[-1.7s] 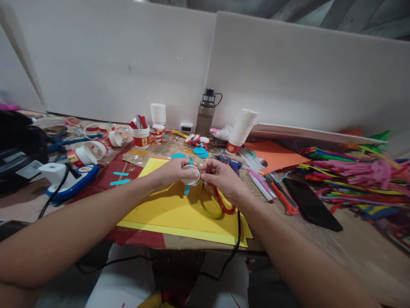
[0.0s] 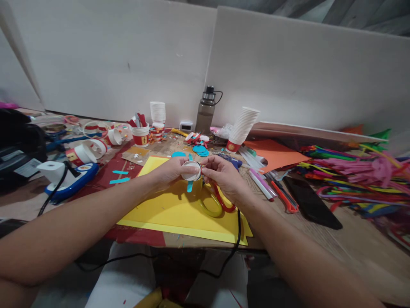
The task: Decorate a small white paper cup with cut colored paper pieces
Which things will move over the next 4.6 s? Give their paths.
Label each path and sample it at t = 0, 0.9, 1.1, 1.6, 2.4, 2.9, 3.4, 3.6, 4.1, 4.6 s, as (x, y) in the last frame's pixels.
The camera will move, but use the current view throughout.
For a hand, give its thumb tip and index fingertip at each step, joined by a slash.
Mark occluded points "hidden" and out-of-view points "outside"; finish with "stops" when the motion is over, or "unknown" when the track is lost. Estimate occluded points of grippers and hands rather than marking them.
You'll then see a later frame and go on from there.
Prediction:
small cut paper cup with teal paper strips: (190, 171) (191, 170) (191, 170) (191, 172) (189, 166) (189, 161) (196, 167) (198, 169) (200, 172) (215, 164)
left hand: (202, 171)/(198, 169) (201, 170)/(197, 164) (201, 172)/(199, 163) (203, 173)/(201, 168) (200, 165)/(199, 155) (200, 157)/(193, 150) (202, 159)/(197, 157) (202, 160)/(199, 158) (205, 164)/(201, 162) (204, 166)/(203, 153)
right hand: (199, 169)/(202, 165) (200, 168)/(206, 164) (199, 169)/(205, 164) (201, 172)/(205, 164) (200, 169)/(201, 164) (199, 165)/(201, 159) (204, 163)/(202, 161) (203, 163)/(203, 161) (205, 166)/(204, 164) (220, 156)/(221, 155)

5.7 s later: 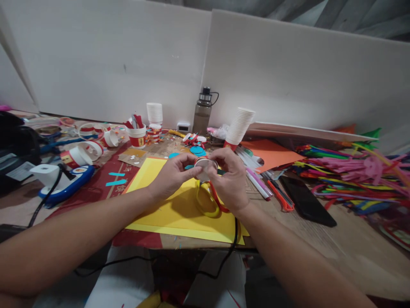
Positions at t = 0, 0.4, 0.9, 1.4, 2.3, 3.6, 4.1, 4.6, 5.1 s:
small cut paper cup with teal paper strips: (204, 169) (202, 171) (202, 174) (201, 174) (189, 160) (191, 159) stops
left hand: (204, 167)/(203, 164) (202, 166)/(203, 161) (201, 168)/(202, 165) (201, 168)/(200, 165) (190, 154)/(185, 155) (192, 152)/(185, 152) (189, 151)/(184, 151) (190, 152)/(184, 149) (191, 153)/(187, 141)
right hand: (210, 165)/(209, 163) (209, 168)/(207, 165) (207, 169)/(205, 167) (204, 169)/(206, 167) (207, 153)/(204, 157) (196, 167)/(202, 155) stops

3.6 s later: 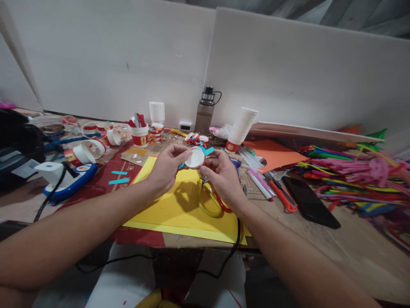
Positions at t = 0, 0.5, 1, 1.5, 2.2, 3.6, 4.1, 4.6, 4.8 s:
small cut paper cup with teal paper strips: (194, 158) (195, 157) (196, 156) (196, 157) (197, 159) (197, 166) stops
left hand: (195, 151)/(188, 152) (192, 150)/(187, 150) (193, 152)/(187, 148) (194, 152)/(190, 141) (196, 153)/(193, 148) (199, 160)/(199, 156) stops
right hand: (199, 167)/(205, 155) (199, 166)/(206, 154) (200, 165)/(206, 155) (199, 168)/(204, 156) (201, 168)/(203, 158) (203, 171)/(205, 168) (204, 170)/(204, 168) (203, 170)/(202, 165) (201, 172)/(202, 165)

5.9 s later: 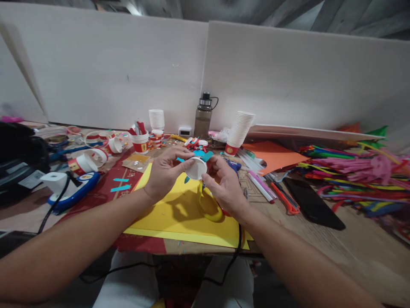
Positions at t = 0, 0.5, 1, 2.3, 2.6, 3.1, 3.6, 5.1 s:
small cut paper cup with teal paper strips: (195, 168) (197, 167) (195, 163) (200, 162) (192, 156) (200, 162) stops
left hand: (192, 161)/(193, 156) (196, 161)/(196, 157) (197, 163)/(190, 158) (194, 160)/(201, 156) (184, 148)/(196, 155) (195, 165)/(198, 155) stops
right hand: (202, 173)/(204, 169) (202, 168)/(200, 162) (202, 167)/(202, 156) (207, 160)/(202, 156) (203, 163)/(203, 153) (198, 172)/(201, 155) (204, 167)/(205, 161) (200, 172)/(202, 156)

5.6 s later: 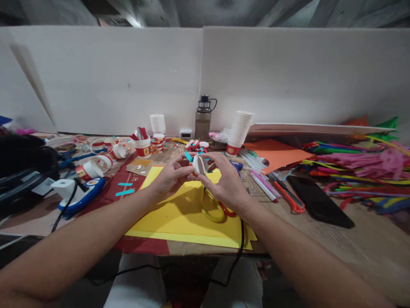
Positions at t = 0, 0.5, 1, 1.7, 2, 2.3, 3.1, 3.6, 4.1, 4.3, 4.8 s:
small cut paper cup with teal paper strips: (200, 165) (201, 166) (203, 167) (189, 153) (191, 154) (193, 156) (187, 150) (183, 149) (185, 152) (195, 158) (198, 165)
blue hot glue gun: (238, 166) (238, 166) (238, 166) (238, 166) (231, 166) (230, 166) (256, 133) (240, 137) (242, 144) (241, 148) (240, 150)
left hand: (196, 168)/(197, 155) (195, 168)/(194, 157) (199, 173)/(195, 159) (181, 151)/(185, 145) (186, 160)/(186, 140) (188, 164)/(188, 143) (182, 153)/(180, 136) (177, 150)/(175, 145) (180, 154)/(179, 140) (189, 165)/(190, 143) (192, 172)/(194, 148)
right hand: (200, 175)/(199, 158) (200, 176)/(199, 159) (202, 176)/(201, 160) (229, 160)/(233, 156) (230, 172)/(233, 159) (230, 173)/(234, 162) (244, 152)/(250, 145) (231, 153)/(235, 145) (225, 156)/(229, 152) (220, 158)/(227, 153) (215, 163)/(221, 155)

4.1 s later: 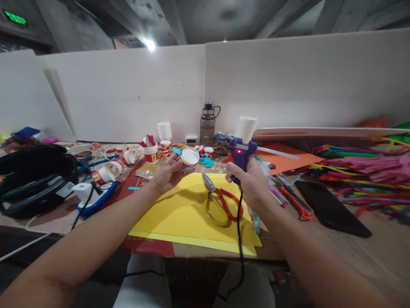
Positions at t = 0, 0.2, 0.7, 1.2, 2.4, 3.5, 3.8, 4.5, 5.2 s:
small cut paper cup with teal paper strips: (190, 157) (198, 164) (201, 170) (201, 167) (190, 158) stops
blue hot glue gun: (240, 151) (240, 154) (238, 156) (246, 154) (223, 162) (224, 163) (223, 163) (222, 164) (226, 161)
left hand: (184, 160)/(184, 147) (193, 170)/(194, 150) (195, 177)/(198, 154) (194, 170)/(197, 153) (187, 160)/(185, 152) (187, 158)/(187, 149) (185, 157)/(186, 151) (184, 155)/(185, 150) (182, 154)/(185, 154)
right hand: (227, 162)/(232, 158) (222, 163)/(230, 158) (218, 168)/(224, 161) (228, 163)/(231, 159) (215, 173)/(212, 162) (215, 174)/(212, 167) (215, 175)/(211, 167) (215, 176)/(211, 163) (220, 169)/(220, 170)

